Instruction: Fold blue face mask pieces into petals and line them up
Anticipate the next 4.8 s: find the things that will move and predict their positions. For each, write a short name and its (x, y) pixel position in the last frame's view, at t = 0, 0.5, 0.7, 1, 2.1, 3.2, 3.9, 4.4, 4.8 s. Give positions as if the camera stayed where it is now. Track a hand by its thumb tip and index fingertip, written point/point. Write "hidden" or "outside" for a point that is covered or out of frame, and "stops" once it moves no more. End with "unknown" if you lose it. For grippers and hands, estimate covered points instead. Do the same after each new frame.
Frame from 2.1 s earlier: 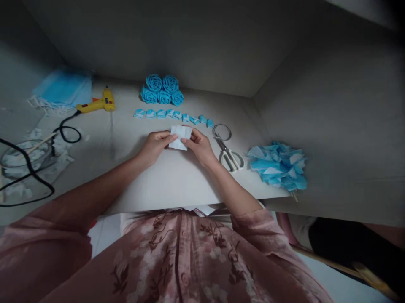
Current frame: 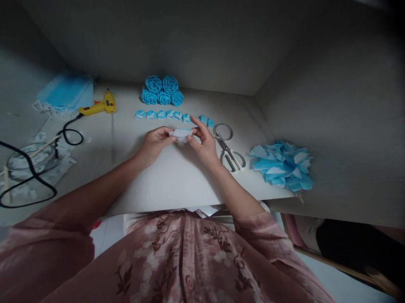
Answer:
blue and white face mask piece: (181, 135) (180, 139) (184, 136) (182, 139) (183, 139) (180, 150) (177, 134) stops
left hand: (179, 139)/(175, 136) (180, 141)/(173, 138) (180, 136)/(176, 136) (180, 136)/(173, 139) (179, 137)/(173, 141) (185, 144)/(178, 147) (179, 136)/(176, 138) (179, 137)/(175, 141) (181, 138)/(175, 144)
right hand: (185, 135)/(188, 117) (177, 144)/(177, 125) (185, 134)/(185, 137) (188, 130)/(188, 136) (188, 131)/(188, 130) (180, 138)/(184, 142) (192, 134)/(186, 126) (185, 141)/(186, 139) (186, 134)/(190, 139)

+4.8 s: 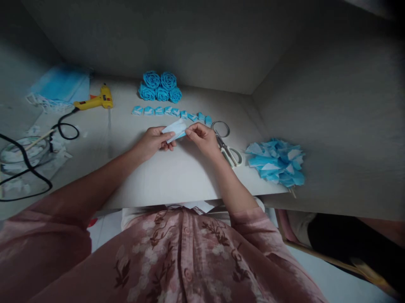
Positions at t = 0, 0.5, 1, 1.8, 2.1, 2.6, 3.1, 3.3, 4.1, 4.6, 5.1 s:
blue and white face mask piece: (175, 130) (176, 131) (176, 131) (179, 127) (181, 134) (185, 148) (175, 130) (175, 132) (175, 129) (178, 129) (180, 132)
left hand: (179, 134)/(173, 139) (179, 130)/(179, 132) (177, 139)/(178, 127) (181, 133)/(179, 136) (181, 136)/(177, 143) (185, 148)/(178, 154) (176, 129)/(171, 134) (178, 132)/(173, 137) (179, 133)/(176, 141) stops
right hand: (184, 129)/(188, 135) (184, 131)/(187, 136) (183, 131)/(183, 116) (178, 135)/(180, 116) (184, 129)/(183, 114) (182, 132)/(177, 119) (183, 142)/(174, 126) (178, 141)/(172, 137) (180, 132)/(182, 135) (180, 133)/(179, 122) (178, 136)/(179, 119)

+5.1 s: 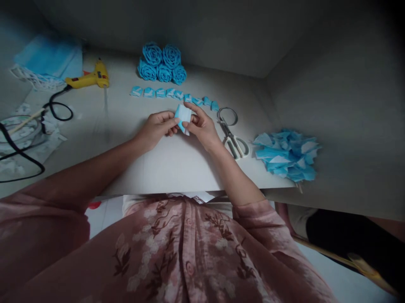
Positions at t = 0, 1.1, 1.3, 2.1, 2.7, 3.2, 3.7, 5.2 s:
blue and white face mask piece: (183, 118) (182, 129) (183, 128) (181, 125) (180, 124) (182, 122) (183, 123) (178, 116)
right hand: (181, 121)/(182, 103) (182, 121)/(182, 123) (183, 121)/(181, 122) (181, 122)/(186, 127) (179, 121)/(186, 128) (180, 120)/(191, 129) (179, 123)/(193, 130) (185, 121)/(181, 109)

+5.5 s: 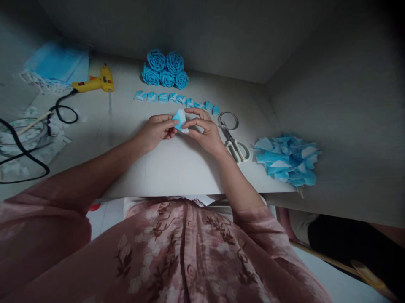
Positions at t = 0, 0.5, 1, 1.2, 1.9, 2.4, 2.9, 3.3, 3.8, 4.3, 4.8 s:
blue and white face mask piece: (180, 120) (181, 121) (181, 122) (182, 122) (183, 125) (184, 133) (182, 130) (182, 129) (181, 126) (183, 128) (182, 129)
left hand: (183, 124)/(174, 127) (182, 125)/(175, 130) (184, 126)/(175, 131) (185, 127)/(176, 132) (184, 132)/(178, 134) (184, 138)/(176, 139) (185, 134)/(178, 133) (186, 132)/(178, 132) (182, 129)/(177, 130) (183, 131)/(180, 132) (184, 133)/(179, 132)
right hand: (181, 129)/(182, 129) (182, 126)/(186, 130) (182, 126)/(187, 129) (182, 126)/(187, 122) (182, 126)/(185, 127) (179, 128)/(183, 128) (186, 126)/(180, 129) (187, 125)/(178, 128) (189, 119)/(183, 118) (186, 125)/(180, 117) (237, 107)/(232, 102)

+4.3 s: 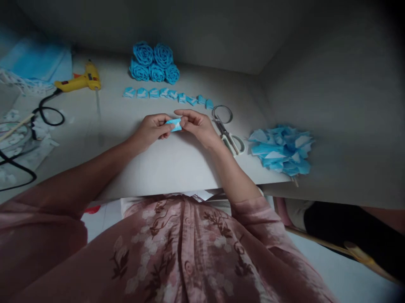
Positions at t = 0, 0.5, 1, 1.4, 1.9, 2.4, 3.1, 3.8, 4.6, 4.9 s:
blue and white face mask piece: (175, 125) (174, 126) (174, 124) (174, 123) (179, 130) (180, 135) (177, 131) (176, 123) (179, 125) (180, 128)
left hand: (175, 128)/(172, 128) (176, 129)/(171, 129) (175, 128)/(171, 129) (175, 127)/(171, 129) (181, 134)/(173, 136) (182, 137)/(175, 140) (180, 133)/(175, 136) (179, 127)/(173, 130) (177, 130)/(172, 131) (179, 125)/(175, 130)
right hand: (177, 121)/(171, 114) (229, 99)/(224, 95) (221, 121)/(219, 120) (223, 120)/(219, 120) (212, 122)/(207, 122) (187, 130)/(183, 131) (188, 136)/(177, 133) (177, 123)/(173, 110) (183, 122)/(177, 113) (180, 127)/(176, 113)

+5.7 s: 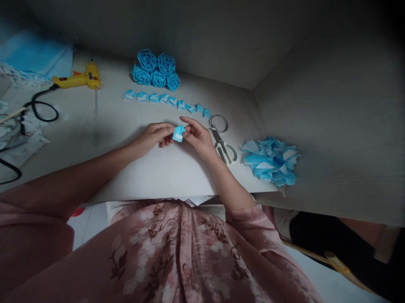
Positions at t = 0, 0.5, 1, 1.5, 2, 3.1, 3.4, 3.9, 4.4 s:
left hand: (177, 133)/(172, 139) (176, 136)/(169, 139) (177, 136)/(171, 140) (175, 134)/(172, 140) (180, 139)/(176, 145) (180, 138)/(175, 143) (179, 133)/(175, 137) (173, 120)/(172, 131) (176, 140)/(168, 142)
right hand: (180, 132)/(176, 119) (222, 114)/(218, 110) (215, 130)/(212, 129) (218, 127)/(216, 129) (192, 137)/(187, 139) (186, 141)/(179, 141) (195, 129)/(189, 113) (175, 124)/(173, 110) (181, 123)/(177, 116)

